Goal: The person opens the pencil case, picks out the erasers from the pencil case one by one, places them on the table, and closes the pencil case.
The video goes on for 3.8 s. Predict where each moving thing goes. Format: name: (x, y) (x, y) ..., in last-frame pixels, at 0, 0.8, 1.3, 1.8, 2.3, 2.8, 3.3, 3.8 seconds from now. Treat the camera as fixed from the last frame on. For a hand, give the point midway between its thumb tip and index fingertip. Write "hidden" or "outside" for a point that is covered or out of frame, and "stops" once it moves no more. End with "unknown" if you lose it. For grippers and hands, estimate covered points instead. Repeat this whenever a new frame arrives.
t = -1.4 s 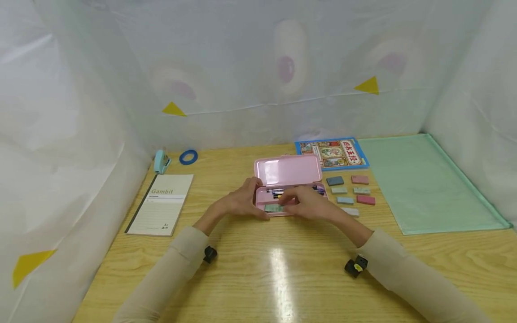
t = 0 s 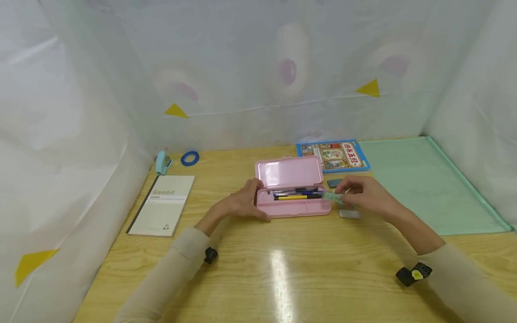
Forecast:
pink pencil case: (292, 189) (291, 189) (291, 189) (291, 188) (292, 188) (294, 199) stops
green eraser: (331, 196) (374, 218) (372, 214) (372, 214) hidden hidden hidden hidden
right hand: (341, 195) (383, 213) (370, 194) (331, 163) (328, 153) (318, 177) (306, 199) (304, 203)

